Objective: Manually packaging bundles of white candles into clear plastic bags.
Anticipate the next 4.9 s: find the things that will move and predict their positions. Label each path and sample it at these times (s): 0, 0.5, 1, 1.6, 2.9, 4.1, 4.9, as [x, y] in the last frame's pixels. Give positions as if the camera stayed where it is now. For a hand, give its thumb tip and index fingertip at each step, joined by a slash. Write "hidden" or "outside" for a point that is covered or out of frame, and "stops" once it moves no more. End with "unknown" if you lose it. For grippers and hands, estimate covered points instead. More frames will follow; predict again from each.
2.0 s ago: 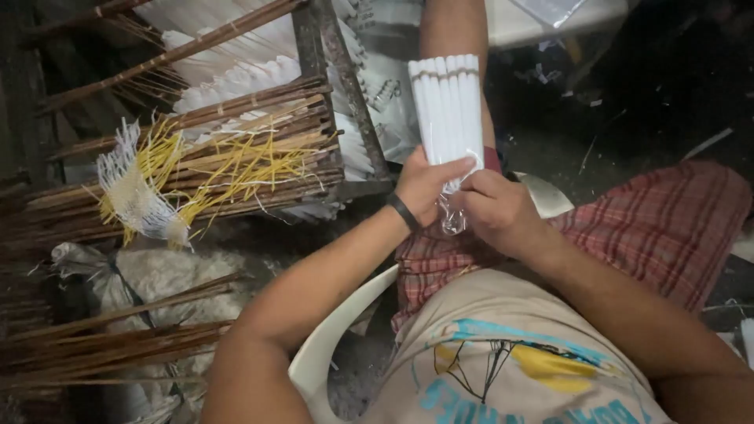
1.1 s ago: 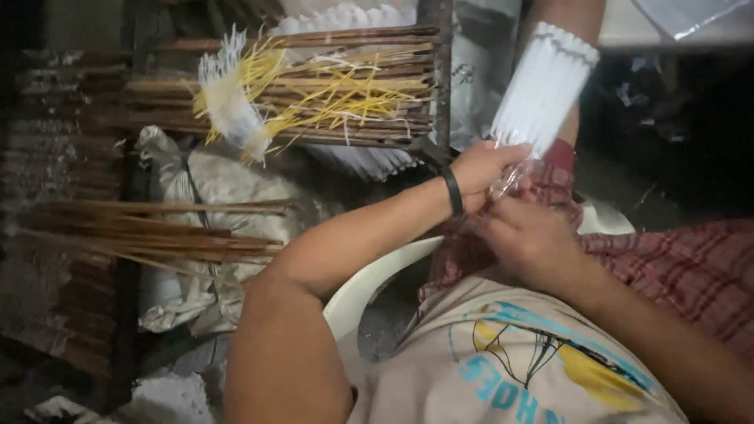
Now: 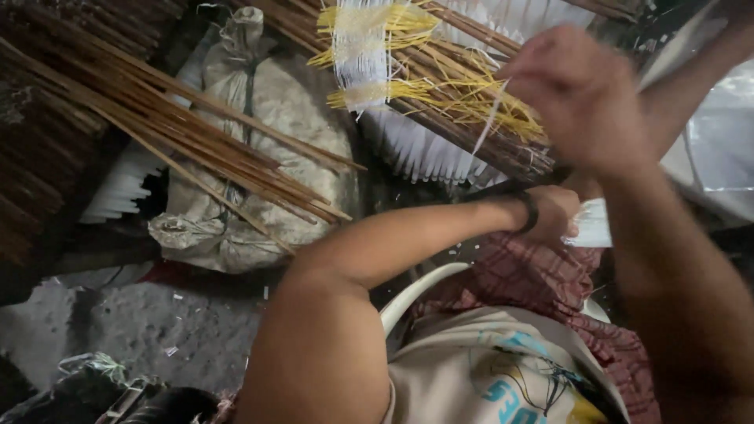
bagged bundle of white candles: [589, 224] [604, 227] [648, 226] [601, 270] [607, 288] [647, 278] [635, 278]
short white tie string: [490, 118] [663, 13] [613, 247] hidden hidden [659, 264] [695, 263]
left hand: [574, 240]/[559, 228] [568, 244]/[552, 239] [635, 235]/[621, 231] [582, 260]/[566, 259] [577, 261]/[567, 266] [678, 253]/[636, 270] [630, 239]/[640, 242]
right hand: [505, 73]/[508, 80] [638, 38]/[642, 50] [635, 297]/[632, 295] [636, 240]/[638, 239] [593, 219]/[596, 215] [667, 263]/[664, 262] [672, 268]/[674, 266]

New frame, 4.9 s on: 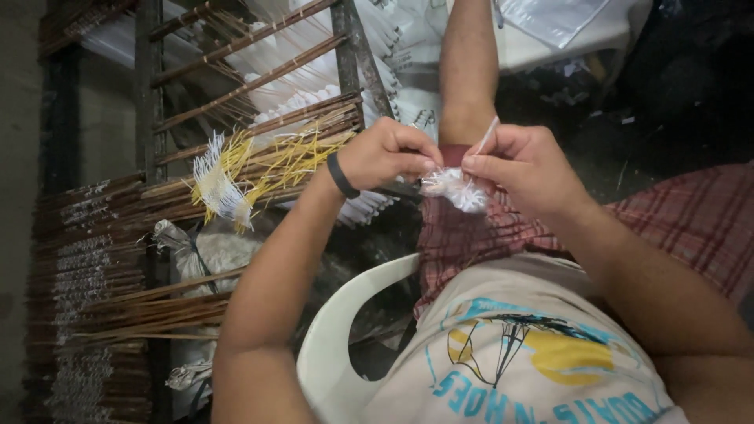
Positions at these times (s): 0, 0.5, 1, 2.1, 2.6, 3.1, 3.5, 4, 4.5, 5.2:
bagged bundle of white candles: [457, 188] [453, 187] [466, 190] [472, 180] [475, 182] [461, 175] [472, 187] [475, 176] [474, 180] [468, 171]
short white tie string: [481, 146] [473, 143] [478, 134] [466, 151] [473, 149] [457, 145] [473, 151] [469, 140] [477, 146] [470, 145]
left hand: [433, 167]/[440, 163] [441, 152]/[446, 154] [468, 182]/[453, 162] [468, 159]/[465, 165] [474, 157]/[476, 156] [459, 145]/[451, 143] [473, 157]/[473, 154] [472, 154]/[466, 163] [474, 153]/[479, 155] [447, 139]/[445, 139]
right hand: [464, 164]/[465, 161] [462, 166]/[465, 162] [460, 156]/[465, 160] [473, 155]/[475, 158] [487, 151]/[483, 167] [474, 168]/[469, 167] [475, 163]/[472, 165] [484, 152]/[478, 150] [489, 152]/[482, 159] [483, 148]/[478, 163]

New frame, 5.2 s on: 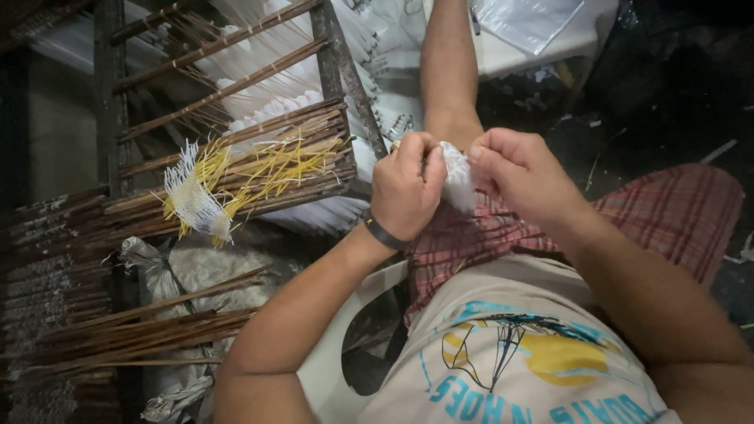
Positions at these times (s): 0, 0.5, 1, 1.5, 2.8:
short white tie string: [458, 153] [458, 131] [462, 130] [452, 129] [453, 158]
left hand: [436, 147]/[434, 148] [445, 154]/[451, 153] [451, 154]/[453, 157] [454, 152]/[455, 156] [437, 143]/[437, 144]
right hand: [471, 155]/[466, 170] [494, 126]/[478, 110] [482, 145]/[467, 141] [470, 163]/[467, 169] [471, 164]/[472, 173]

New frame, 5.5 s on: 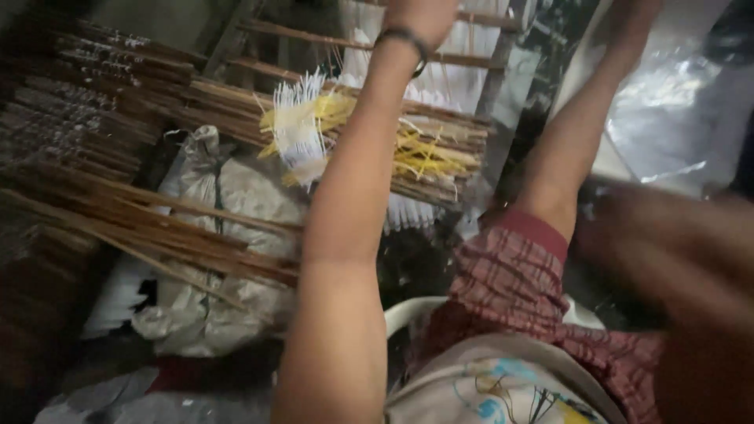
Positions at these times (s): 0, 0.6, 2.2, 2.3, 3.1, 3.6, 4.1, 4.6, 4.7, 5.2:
bundle of white candles: hidden hidden outside [656, 10] [739, 325] outside [723, 316] [739, 317] [744, 322] [664, 320]
thin wooden stick: [454, 59] [371, 57] hidden outside hidden hidden hidden hidden hidden hidden
clear plastic bag: hidden hidden hidden hidden [666, 120] [666, 120] [687, 106] [720, 84] outside [694, 296]
left hand: outside [427, 46]/[433, 32] outside [693, 1]/outside [683, 248]/[654, 255] [617, 151]/[611, 153] [609, 206]/[595, 203] outside/[749, 83] outside [681, 306]/[674, 305]
right hand: [574, 157]/[567, 145] [437, 90]/[438, 97] outside [749, 315]/outside outside/[746, 284] outside/[741, 284] outside/[725, 278] outside/[729, 289] outside/[733, 288] [700, 314]/[655, 289]

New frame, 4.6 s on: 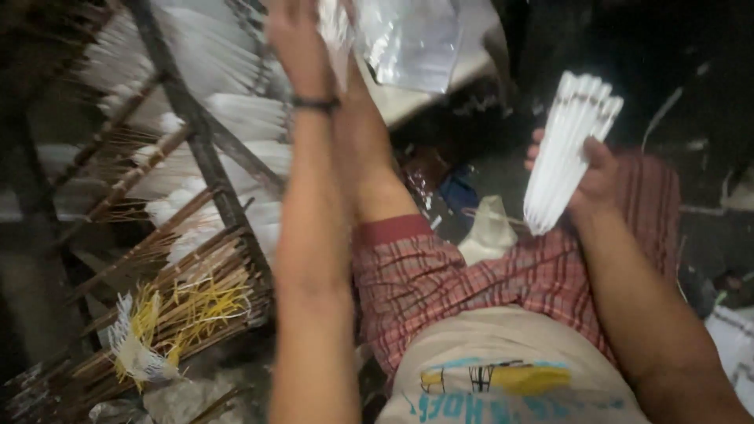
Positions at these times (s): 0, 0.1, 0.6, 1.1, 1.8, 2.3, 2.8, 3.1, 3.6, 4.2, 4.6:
bundle of white candles: [567, 148] [564, 158] [539, 187] [526, 204] [532, 198] [538, 219] [503, 255] [500, 245] [509, 265] [511, 255] [496, 272]
clear plastic bag: [336, 35] [331, 20] [488, 193] [487, 200] [494, 200] [453, 167] [480, 173] [465, 173] [484, 179] [479, 173] [443, 192]
left hand: [346, 29]/[344, 21] [354, 27]/[356, 25] [482, 215]/[487, 210] [474, 209]/[466, 204] [500, 191]/[502, 195] [431, 190]/[430, 142] [453, 225]/[477, 193] [436, 226]/[459, 178] [443, 216]/[465, 173] [455, 227]/[479, 192] [445, 241]/[470, 200]
right hand: [591, 143]/[545, 129] [588, 150]/[539, 133] [554, 161]/[514, 167] [533, 181]/[504, 184] [536, 176]/[514, 168] [544, 192]/[501, 186] [511, 227]/[467, 235] [505, 220]/[470, 228] [519, 244]/[464, 247] [515, 221]/[479, 227] [480, 232]/[475, 207]

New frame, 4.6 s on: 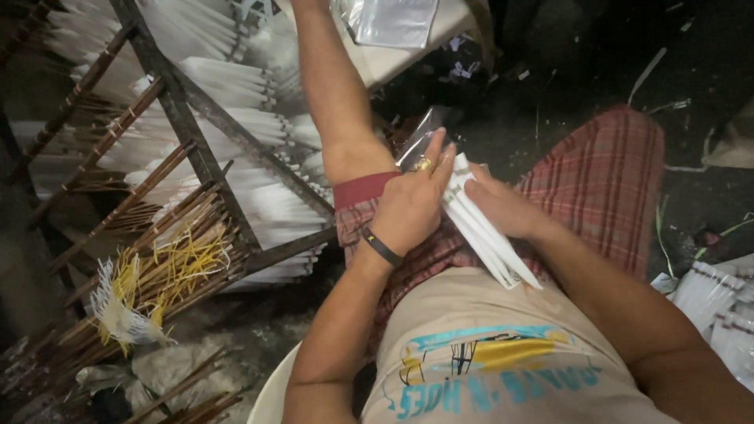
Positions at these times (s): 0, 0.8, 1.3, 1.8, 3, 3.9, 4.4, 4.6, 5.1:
bundle of white candles: [481, 224] [471, 222] [472, 214] [496, 199] [460, 203] [468, 171] [474, 199] [473, 201] [367, 178]
clear plastic bag: [424, 139] [429, 139] [437, 134] [445, 123] [462, 197] [478, 140] [480, 183] [475, 197] [365, 175]
left hand: [427, 191]/[452, 145] [429, 195]/[454, 148] [443, 188]/[468, 155] [459, 179]/[479, 141] [437, 239]/[434, 176] [473, 210]/[462, 178] [480, 224]/[473, 185] [471, 212]/[466, 177] [337, 180]/[340, 179]
right hand: [464, 184]/[459, 161] [453, 192]/[449, 156] [451, 202]/[450, 155] [489, 167]/[462, 167] [504, 184]/[508, 176] [467, 181]/[478, 147] [475, 224]/[464, 204] [480, 212]/[468, 193] [348, 167]/[356, 175]

